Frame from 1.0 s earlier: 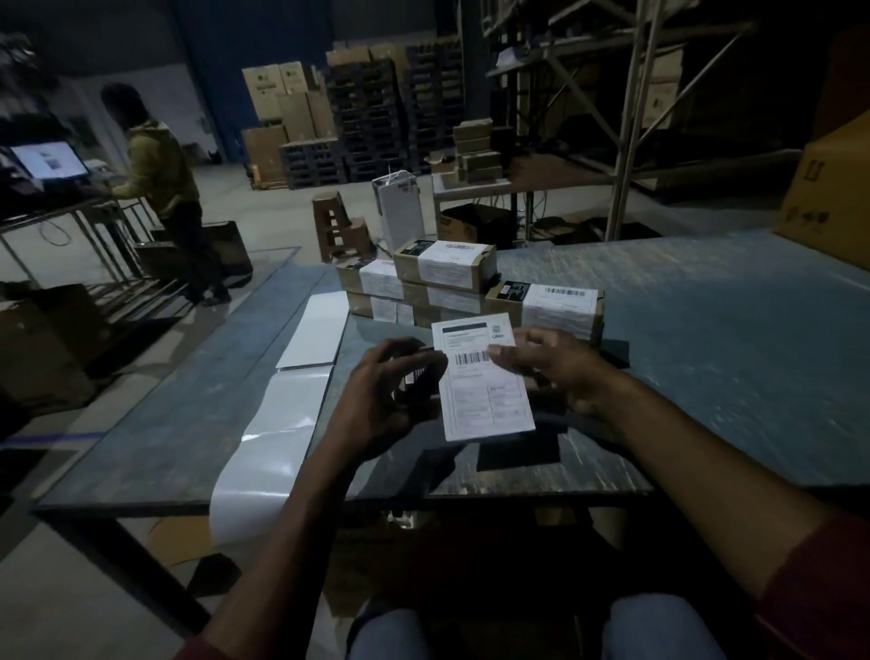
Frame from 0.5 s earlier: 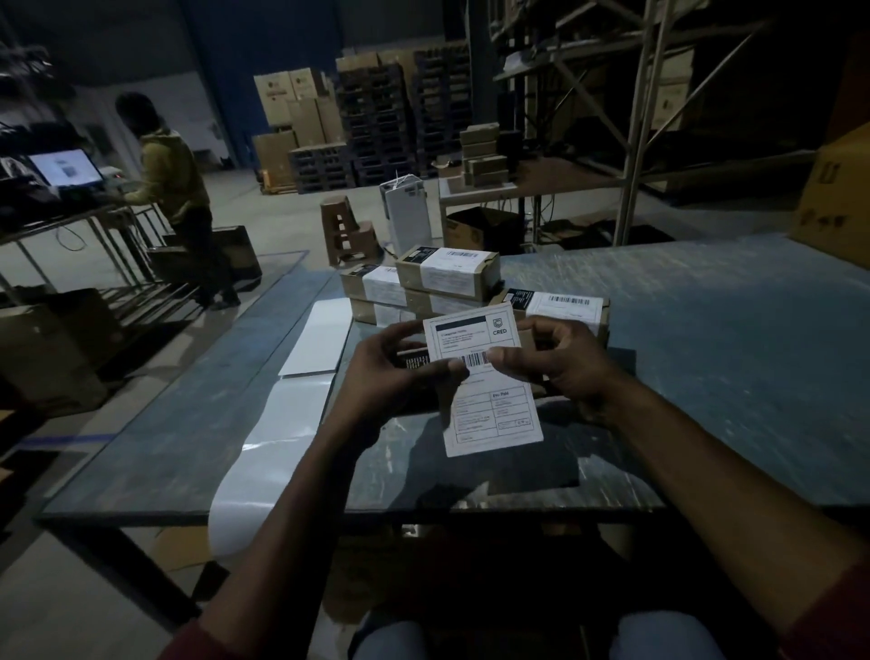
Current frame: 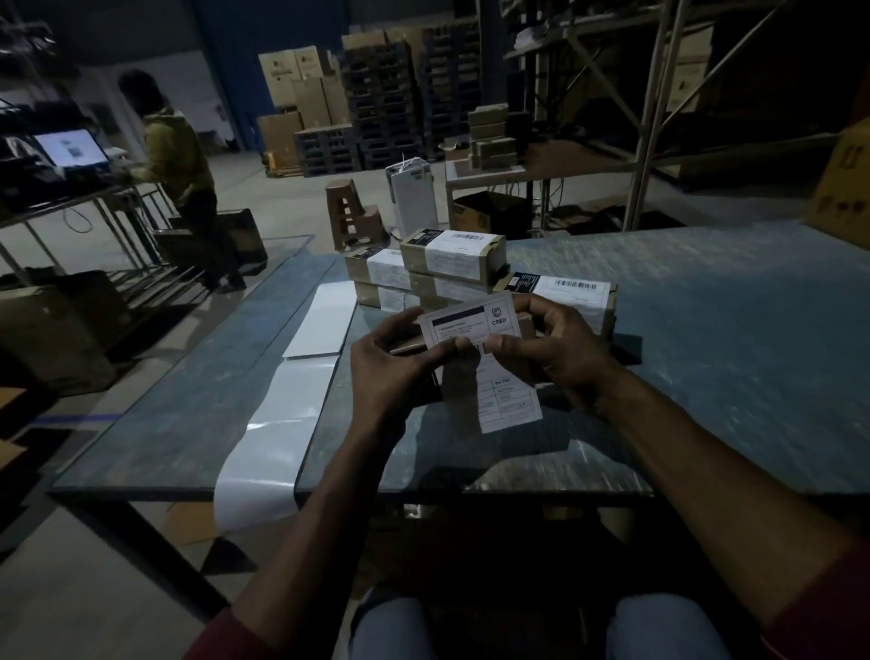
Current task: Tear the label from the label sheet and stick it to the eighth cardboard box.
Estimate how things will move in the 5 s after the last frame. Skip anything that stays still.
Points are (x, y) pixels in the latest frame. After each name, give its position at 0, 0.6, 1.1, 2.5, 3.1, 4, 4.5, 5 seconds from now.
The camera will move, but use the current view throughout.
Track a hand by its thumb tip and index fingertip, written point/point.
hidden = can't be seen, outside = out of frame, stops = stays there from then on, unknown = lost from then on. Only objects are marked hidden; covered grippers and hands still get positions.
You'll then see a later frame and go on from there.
white printed shipping label: (481, 367) (481, 371) (478, 379) (473, 382) (475, 353) (495, 366) (539, 352) (584, 280)
small brown cardboard box: (469, 357) (464, 358) (464, 365) (463, 385) (465, 362) (482, 368) (526, 353) (568, 283)
left hand: (468, 346)/(430, 316) (463, 343)/(405, 320) (434, 337)/(419, 328) (460, 360)/(435, 407) (462, 362)/(404, 338) (474, 381)/(420, 330) (503, 369)/(470, 314) (535, 410)/(491, 362)
right hand: (489, 339)/(492, 315) (486, 341)/(502, 297) (479, 314)/(492, 302) (473, 355)/(473, 337) (486, 366)/(484, 331) (514, 385)/(504, 331) (564, 388)/(560, 317) (609, 313)/(628, 255)

